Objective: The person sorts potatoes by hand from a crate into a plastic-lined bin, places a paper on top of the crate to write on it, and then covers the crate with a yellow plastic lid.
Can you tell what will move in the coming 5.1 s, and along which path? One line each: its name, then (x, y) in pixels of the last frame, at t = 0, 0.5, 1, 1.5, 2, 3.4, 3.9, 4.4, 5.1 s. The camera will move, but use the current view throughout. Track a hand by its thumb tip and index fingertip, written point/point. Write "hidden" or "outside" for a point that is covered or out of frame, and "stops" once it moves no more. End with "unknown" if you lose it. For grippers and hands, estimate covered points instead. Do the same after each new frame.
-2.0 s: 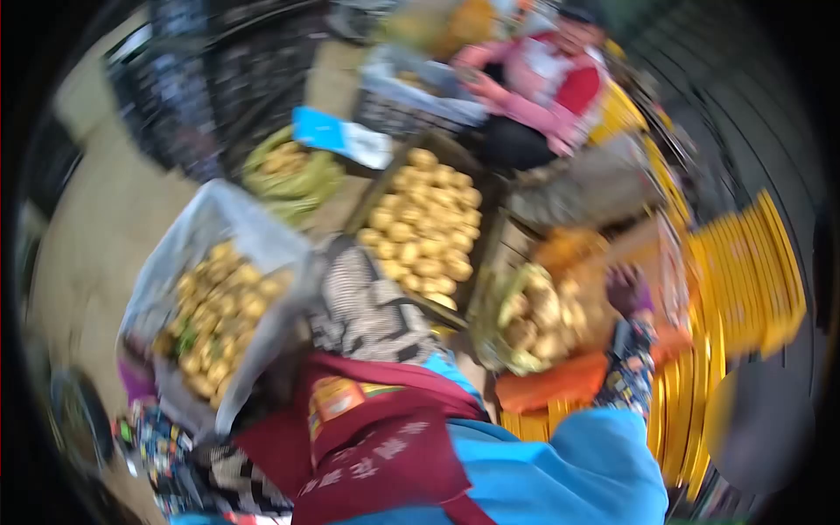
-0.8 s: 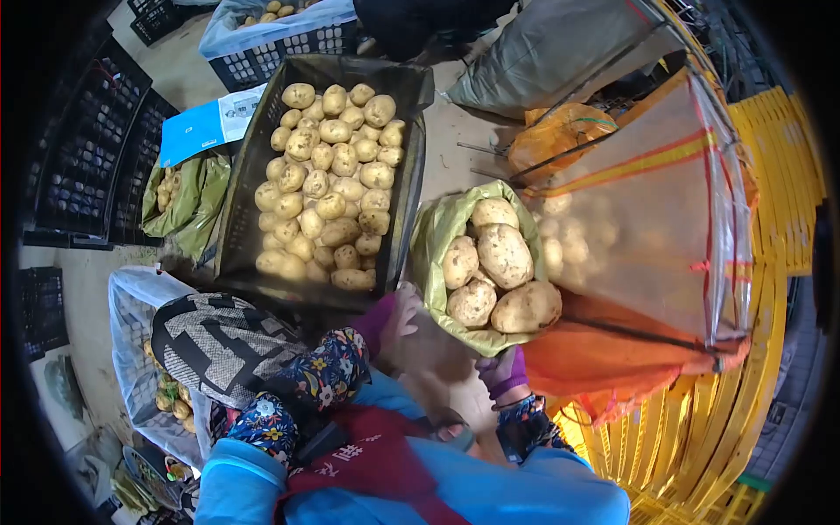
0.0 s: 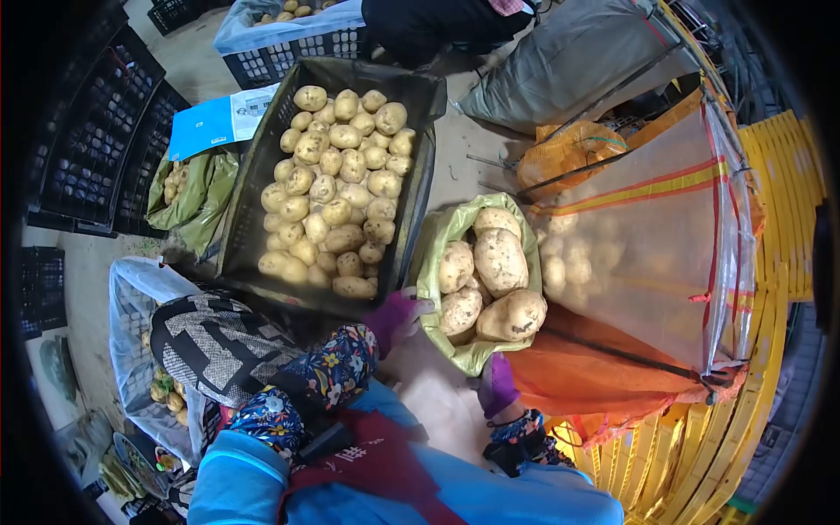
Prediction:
green woven sack of large potatoes: (482, 282) (483, 294) (481, 310) (464, 305) (482, 311) (126, 486) stops
large yellow potato: hidden hidden hidden hidden hidden hidden hidden (118, 400) (116, 418)
left hand: (431, 310)/(432, 304) (416, 335)/(422, 322) (417, 343)/(416, 320) (440, 329)/(438, 290) (449, 319)/(448, 290) (123, 444)/(122, 432) (110, 444)/(109, 429) (109, 409)/(113, 391) (108, 424)/(107, 409)
right hand: (469, 373)/(475, 353) (534, 313)/(541, 296) (602, 297)/(602, 291) (510, 202)/(513, 159) (530, 262)/(538, 232) (125, 298)/(115, 270) (186, 355)/(174, 334) (125, 408)/(107, 385) (113, 407)/(105, 395)

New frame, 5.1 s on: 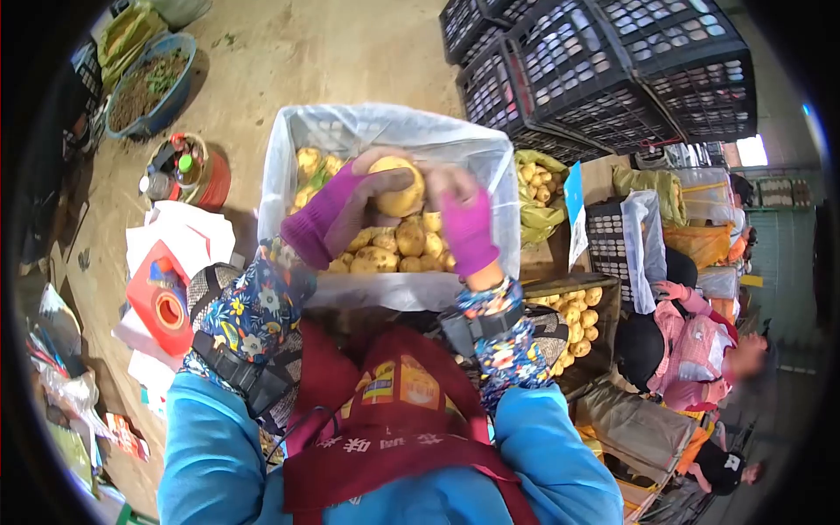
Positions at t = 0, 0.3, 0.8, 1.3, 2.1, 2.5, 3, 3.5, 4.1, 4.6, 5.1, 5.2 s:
large yellow potato: (396, 186) (362, 162) (357, 164) (412, 182) hidden hidden hidden hidden hidden hidden hidden hidden
smooth oval potato: hidden hidden hidden hidden hidden hidden (381, 166) (365, 173) hidden hidden (368, 184) (363, 175)
round mud-patched potato: hidden hidden hidden hidden hidden hidden hidden (420, 176) (404, 183) (420, 192) hidden hidden
left hand: (402, 175)/(413, 166) (351, 134)/(369, 131) (360, 162)/(354, 121) (404, 160)/(409, 141) (327, 136)/(335, 126) (300, 110)/(313, 100) (331, 113)/(330, 113) (370, 140)/(378, 154) (414, 206)/(400, 170) (432, 223)/(422, 166) (382, 164)/(385, 152) (368, 147)/(381, 145)
right hand: (423, 188)/(428, 158) (370, 240)/(375, 227) (413, 220)/(402, 195) (416, 205)/(413, 179) (609, 355)/(599, 348) (454, 173)/(443, 174) (388, 151)/(381, 172) (412, 188)/(428, 171) (427, 179)/(425, 170) (431, 177)/(442, 151) (569, 272)/(568, 268) (580, 294)/(584, 293)

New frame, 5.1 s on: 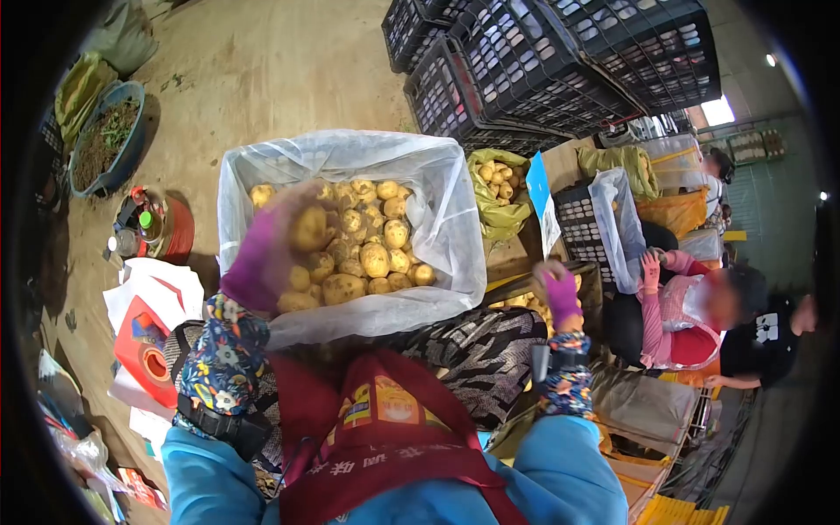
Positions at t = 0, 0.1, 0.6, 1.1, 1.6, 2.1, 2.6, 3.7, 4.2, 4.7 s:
smooth oval potato: (307, 226) (301, 218) (297, 204) (333, 239) (301, 215) (314, 219) (340, 254) hidden hidden hidden
round mud-spotted potato: hidden hidden hidden (351, 201) (302, 169) (321, 172) (381, 260) hidden hidden hidden
pale yellow potato: hidden hidden hidden hidden (385, 192) (388, 188) (367, 210) hidden hidden hidden
large oblong potato: hidden hidden hidden hidden hidden hidden hidden (402, 258) (383, 212) (322, 172)
left hand: (316, 204)/(321, 188) (299, 189)/(315, 183) (291, 156)/(313, 180) (339, 195)/(355, 198) (300, 170)/(305, 166) (319, 175)/(329, 175) (339, 213)/(354, 206) (267, 152)/(307, 157) (267, 148)/(299, 154) (353, 205)/(344, 173)
right hand: (538, 270)/(537, 265) (555, 288)/(560, 287) (371, 199)/(388, 186) (354, 225)/(354, 186) (382, 202)/(392, 179) (395, 200)/(397, 171) (372, 217)/(371, 190) (533, 241)/(535, 229) (393, 234)/(395, 218) (368, 201)/(362, 181)

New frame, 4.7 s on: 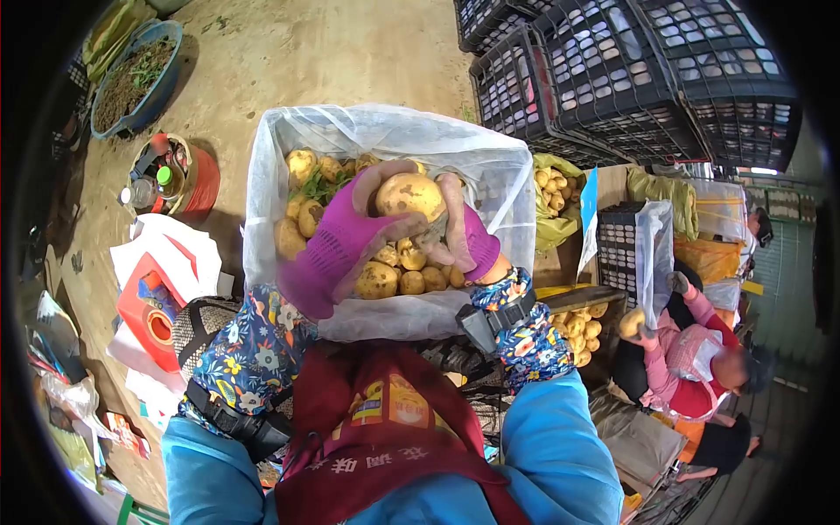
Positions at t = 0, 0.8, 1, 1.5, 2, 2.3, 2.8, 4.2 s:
large oblong potato: (409, 198) (371, 163) (373, 151) (405, 229) (642, 355) hidden hidden hidden
oval yellow potato: (412, 255) (412, 255) (410, 246) (440, 258) (603, 360) hidden hidden hidden
left hand: (421, 219)/(412, 172) (386, 181)/(371, 145) (385, 166)/(374, 138) (387, 211)/(386, 179) (383, 184)/(399, 171) (320, 142)/(350, 133) (296, 115)/(324, 115) (313, 111)/(341, 113)
right hand: (432, 208)/(426, 178) (419, 223)/(438, 203) (401, 256)/(412, 231) (425, 249)/(423, 214) (605, 339)/(595, 324) (600, 341)/(602, 331) (401, 164)/(405, 173) (375, 253)/(390, 243)

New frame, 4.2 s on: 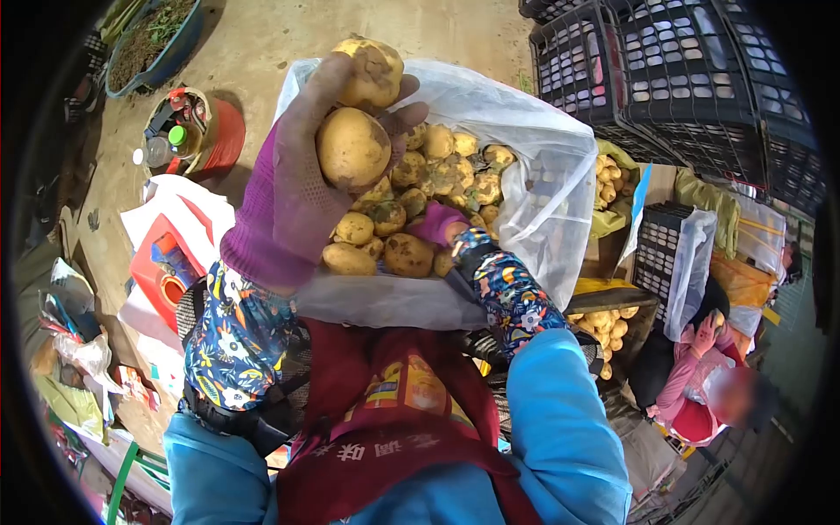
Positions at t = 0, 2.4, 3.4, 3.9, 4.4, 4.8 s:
mud-crusted potato: (366, 72) (358, 122) (241, 54) (245, 56) (246, 54) (277, 58)
smooth round potato: (353, 148) (350, 194) (267, 135) (270, 133) (272, 133) (290, 142)
dirt-speckled potato: hidden (394, 148) (289, 66) (293, 70) (294, 69) (338, 83)
small oval potato: hidden hidden (448, 164) (480, 198) (520, 243) (557, 290)
long pale potato: (348, 260) (348, 260) (348, 260) (348, 260) (330, 274) (564, 229)
left hand: (346, 68)/(386, 72) (382, 170)/(365, 93) (268, 84)/(256, 45) (220, 67)/(271, 45) (209, 60)/(273, 42) (328, 105)/(304, 36)
right hand: (411, 225)/(428, 215) (644, 353)/(654, 344) (452, 136)/(437, 137) (353, 270)/(358, 247) (349, 291)/(328, 258) (591, 230)/(521, 229)

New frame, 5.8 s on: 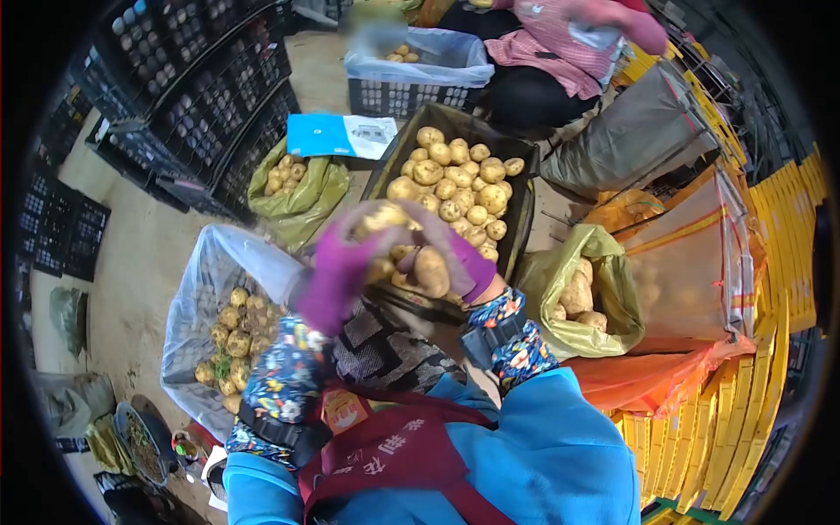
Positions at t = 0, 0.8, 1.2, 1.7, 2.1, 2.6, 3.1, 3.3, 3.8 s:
smooth round potato: (227, 353) (437, 221) (534, 235) hidden hidden hidden hidden hidden hidden
dirt-speckled potato: (225, 323) (449, 182) hidden hidden hidden hidden hidden hidden hidden
left hand: (381, 233)/(380, 209) (457, 203)/(443, 162) (538, 194)/(538, 187) (159, 233)/(200, 208) (137, 405)/(144, 389) (133, 399)/(141, 381) (173, 357)/(169, 352) (174, 361)/(177, 353) (178, 373)/(156, 345)
right hand: (424, 230)/(406, 212) (664, 84)/(673, 58) (511, 253)/(519, 207) (726, 83)/(736, 83) (309, 202)/(290, 182) (281, 375)/(279, 359) (195, 375)/(173, 346) (200, 378)/(174, 347) (174, 355)/(171, 330)

